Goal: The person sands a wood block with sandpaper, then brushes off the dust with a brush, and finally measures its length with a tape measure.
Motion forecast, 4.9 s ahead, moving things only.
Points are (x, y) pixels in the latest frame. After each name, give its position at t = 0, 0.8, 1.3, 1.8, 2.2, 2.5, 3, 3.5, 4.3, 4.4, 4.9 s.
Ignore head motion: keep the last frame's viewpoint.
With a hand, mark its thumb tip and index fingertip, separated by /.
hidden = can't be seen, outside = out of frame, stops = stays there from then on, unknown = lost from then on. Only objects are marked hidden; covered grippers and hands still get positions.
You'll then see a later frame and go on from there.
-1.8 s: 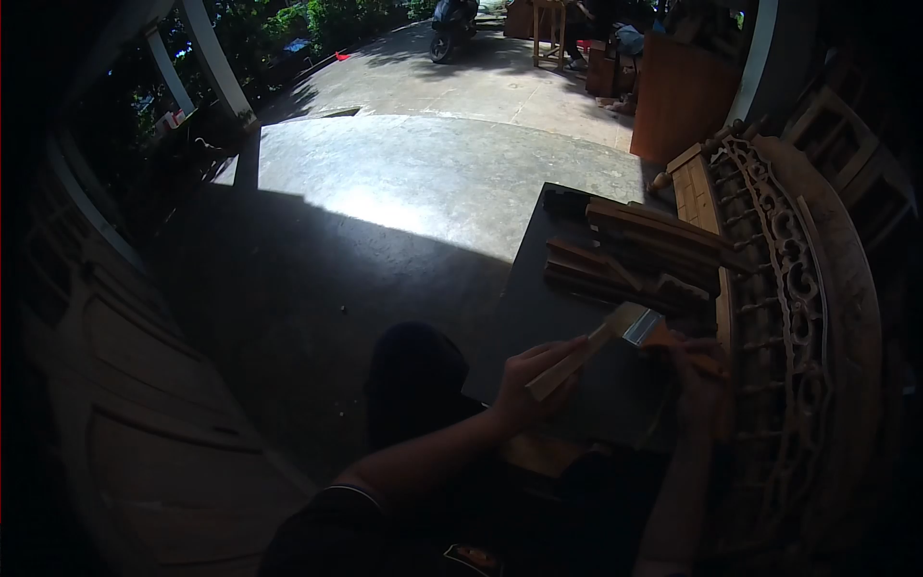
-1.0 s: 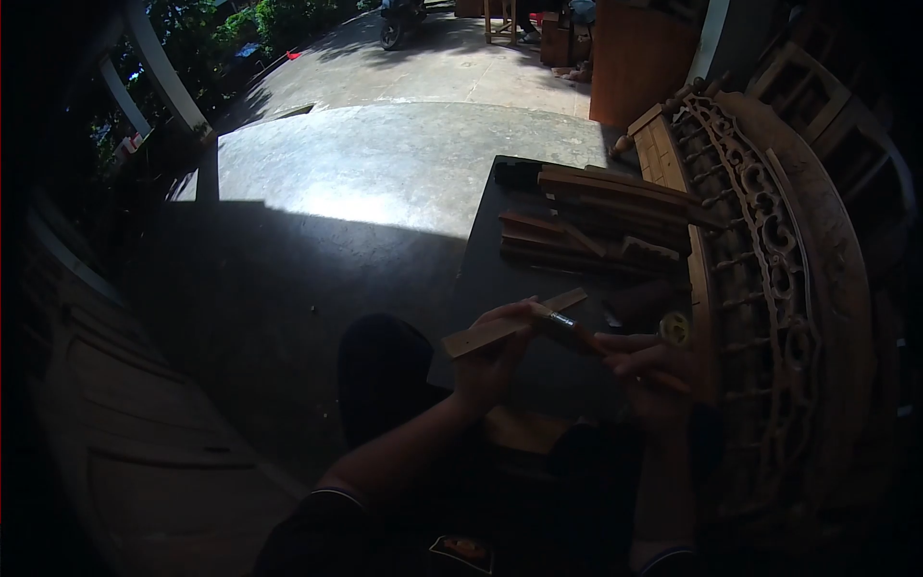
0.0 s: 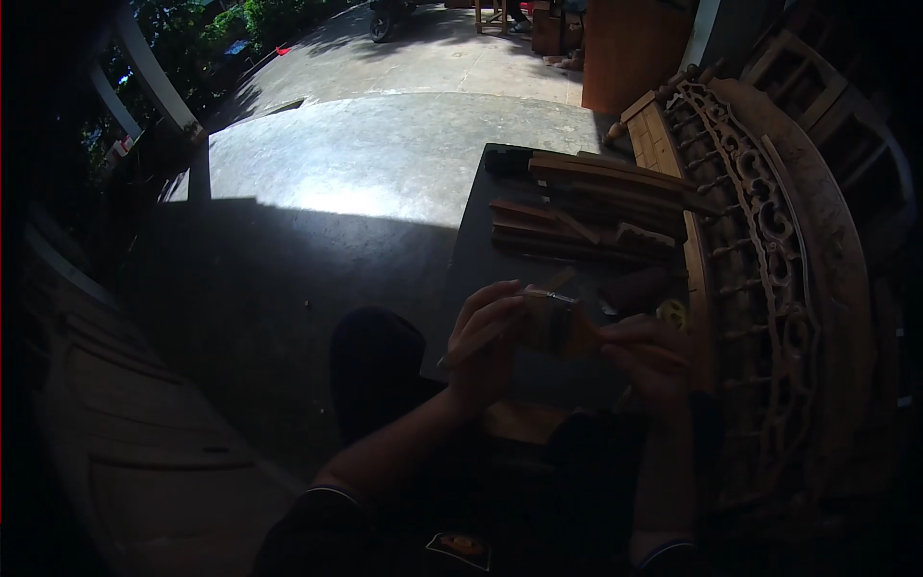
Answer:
light wooden stick: (508, 319) (531, 301) (533, 307) (533, 313) (531, 315) (525, 318) (532, 322) (536, 324) (522, 326) (521, 326) (526, 341)
paintbrush with orange handle: (580, 332) (617, 294) (601, 320) (590, 337) (587, 345) (593, 340) (612, 325) (566, 422) (572, 369) (608, 321) (575, 389)
left hand: (522, 320)/(523, 300) (514, 316)/(529, 299) (526, 314)/(540, 299) (525, 311)/(546, 323) (519, 310)/(540, 328) (519, 310)/(540, 323) (521, 314)/(548, 330) (525, 314)/(552, 320) (514, 303)/(540, 309) (506, 305)/(539, 309) (527, 310)/(544, 319)
right hand: (604, 351)/(608, 335) (630, 324)/(641, 314) (621, 334)/(625, 321) (613, 353)/(617, 343) (619, 342)/(622, 334) (614, 353)/(617, 346) (622, 341)/(630, 334) (585, 434)/(589, 425) (586, 390)/(587, 377) (603, 363)/(607, 351) (600, 393)/(598, 383)

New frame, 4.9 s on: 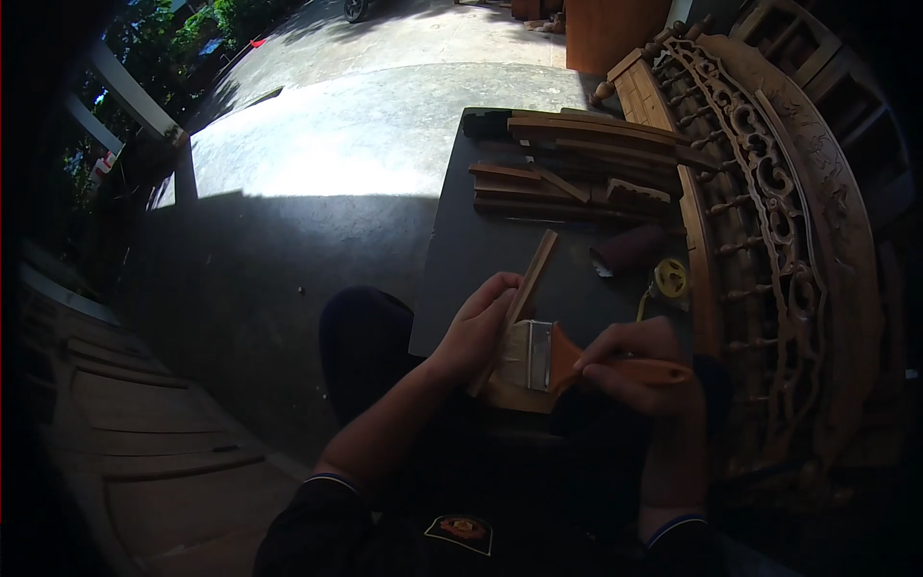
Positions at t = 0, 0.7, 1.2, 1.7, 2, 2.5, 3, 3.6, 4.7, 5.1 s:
light wooden stick: (515, 310) (505, 322) (513, 325) (515, 320) (505, 321) (493, 304) (491, 301) (491, 319) (538, 296) (546, 307)
paintbrush with orange handle: (567, 361) (582, 324) (590, 327) (616, 286) (597, 298) (541, 375) (541, 381) (618, 212) stops
yellow and clear tape measure: (669, 281) (669, 281) (669, 281) (669, 281) (669, 281) (669, 281) (669, 281) (669, 281) (661, 265) (597, 282)
left hand: (513, 277)/(532, 285) (512, 281)/(536, 300) (521, 282)/(545, 289) (511, 292)/(541, 311) (503, 281)/(536, 292) (475, 262)/(528, 265) (469, 259)/(522, 263) (487, 262)/(518, 287) (505, 279)/(499, 254) (540, 317)/(540, 285)
right hand: (595, 365)/(592, 353) (607, 344)/(616, 325) (615, 331)/(619, 322) (626, 303)/(635, 309) (620, 307)/(621, 312) (556, 380)/(562, 374) (558, 379)/(564, 373) (665, 205)/(669, 194) (678, 289)/(659, 219) (583, 325)/(608, 261)

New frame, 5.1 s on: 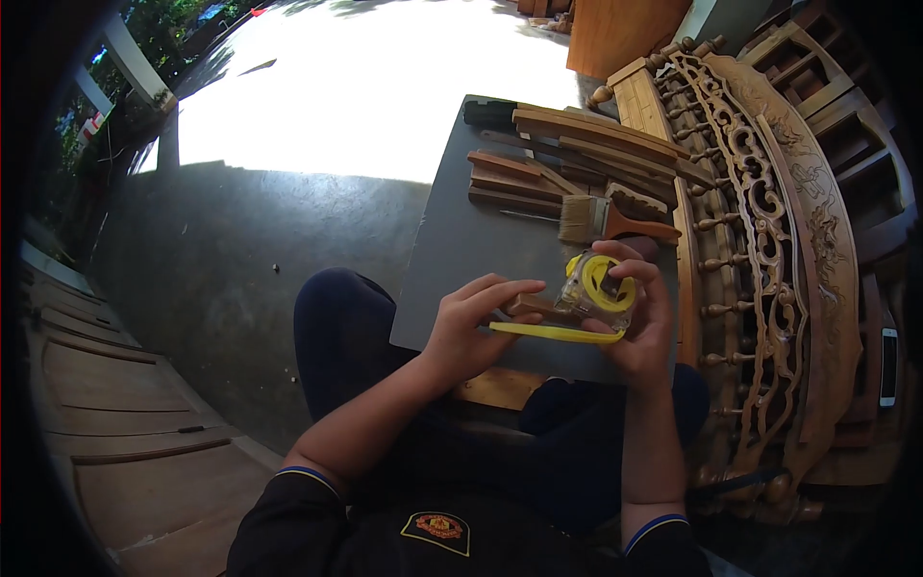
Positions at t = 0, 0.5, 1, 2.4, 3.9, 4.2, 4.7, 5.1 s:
light wooden stick: (542, 307) (549, 308) (553, 304) (558, 302) (577, 292) stops
yellow and clear tape measure: (600, 287) (577, 279) (573, 301) (581, 307) (565, 321) (563, 320) (552, 328) (557, 332)
left hand: (534, 317)/(538, 284) (534, 324)/(533, 283) (533, 325)/(544, 285) (527, 323)/(538, 285) (526, 310)/(535, 288) stops
right hand: (582, 329)/(612, 266) (603, 366)/(585, 246) (554, 332)/(584, 267) (562, 324)/(582, 269) (561, 336)/(552, 298) (560, 336)/(551, 299) (551, 341)/(542, 302) (551, 343)/(543, 300)

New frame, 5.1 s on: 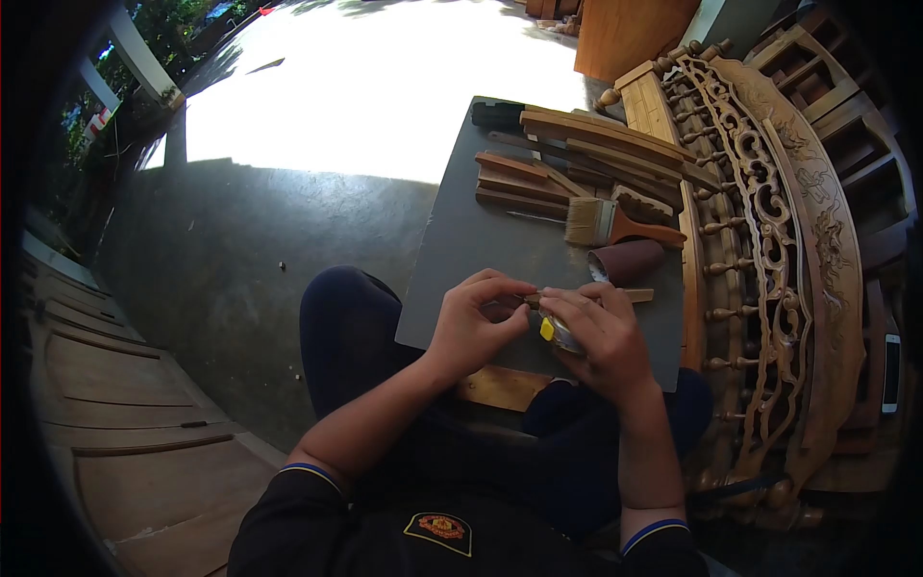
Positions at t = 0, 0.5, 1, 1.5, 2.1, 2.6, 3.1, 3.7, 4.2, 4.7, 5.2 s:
light wooden stick: (581, 297) (581, 292) (547, 279) (539, 250) (554, 248) (555, 253) (554, 251) (555, 250) (549, 279) (546, 278) (545, 290)
yellow and clear tape measure: (562, 333) (564, 336) (605, 313) (645, 296) (700, 297) (702, 304) (699, 306) (699, 300) (682, 290) (659, 282) (647, 286)
left hand: (525, 308)/(534, 289) (531, 309)/(536, 287) (507, 278)/(507, 251) (457, 233)/(458, 219) (448, 235)/(455, 220) (442, 235)/(454, 220) (443, 234)/(454, 220) (445, 236)/(457, 225) (477, 254)/(477, 245) (501, 282)/(498, 259) (496, 286)/(497, 277)
right hand: (556, 344)/(549, 300) (561, 338)/(552, 298) (595, 322)/(592, 282) (635, 309)/(636, 269) (669, 308)/(701, 273) (678, 319)/(706, 285) (674, 318)/(705, 287) (671, 315)/(704, 280) (653, 306)/(682, 272) (636, 304)/(665, 268) (623, 304)/(657, 270)

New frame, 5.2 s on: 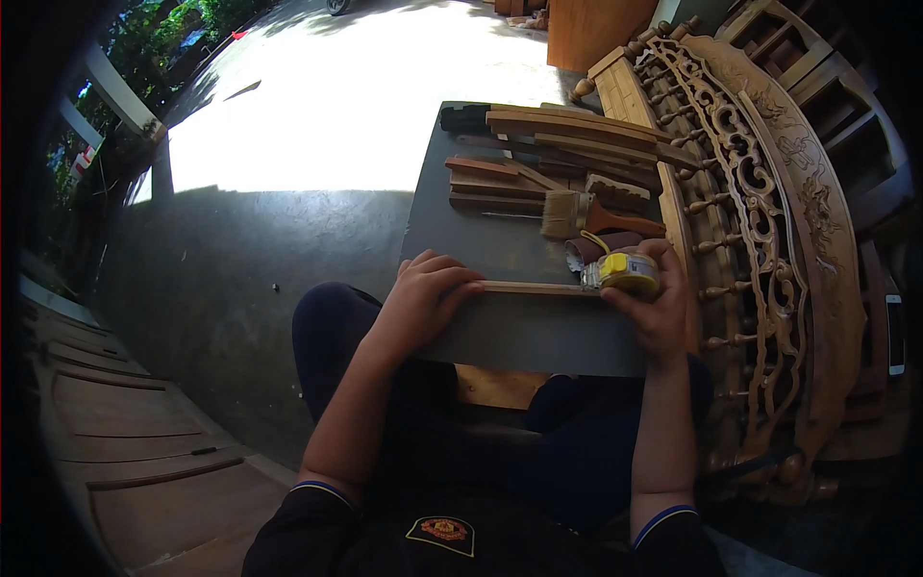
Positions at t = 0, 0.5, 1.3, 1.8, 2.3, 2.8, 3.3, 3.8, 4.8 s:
yellow and clear tape measure: (625, 273) (557, 325) (652, 288) (650, 286) (650, 289) (663, 288) (638, 299) (560, 326) (662, 272)
left hand: (475, 288)/(475, 279) (513, 325)/(515, 317) (462, 282)/(456, 290) (464, 286)/(459, 281) (469, 285)/(466, 279) (477, 275)/(475, 253) (481, 299)/(483, 287) (519, 324)/(522, 321) (469, 291)/(454, 298)
right hand: (601, 294)/(634, 256) (535, 345)/(562, 309) (640, 305)/(659, 275) (637, 304)/(643, 274) (639, 306)/(640, 274) (648, 308)/(652, 271) (618, 322)/(623, 284) (543, 346)/(552, 313) (649, 288)/(657, 258)

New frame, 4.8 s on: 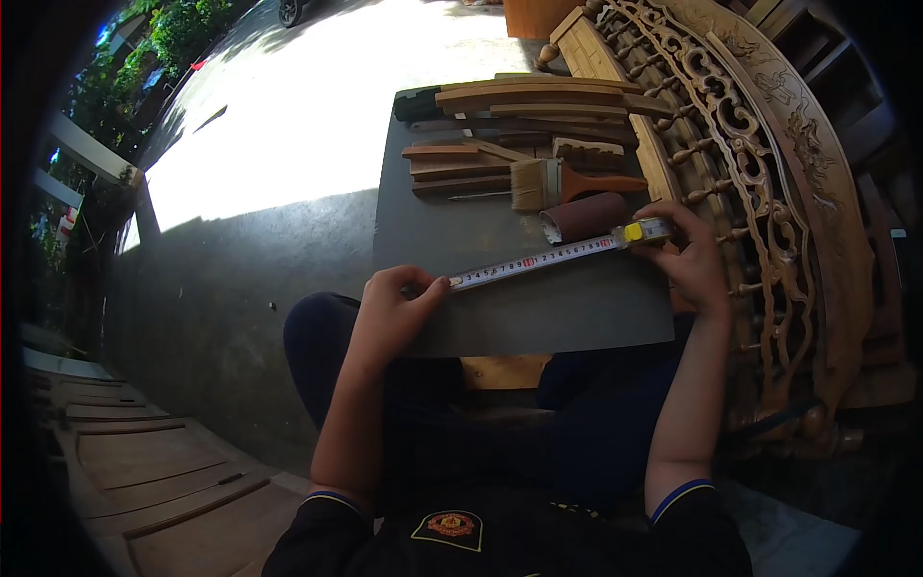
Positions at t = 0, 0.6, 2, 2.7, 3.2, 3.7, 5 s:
yellow and clear tape measure: (646, 231) (635, 236) (618, 248) (616, 249) (615, 249) (617, 249) (630, 242)
left hand: (443, 281)/(431, 291) (452, 284)/(441, 282) (446, 283)/(435, 279) (446, 283)/(435, 279) (447, 285)/(434, 283) (447, 284)/(434, 283) (444, 269)/(439, 259)
right hand: (635, 250)/(639, 216) (632, 255)/(626, 215) (637, 266)/(603, 216) (633, 267)/(599, 216) (633, 268)/(601, 215) (635, 268)/(601, 215) (622, 263)/(620, 215)

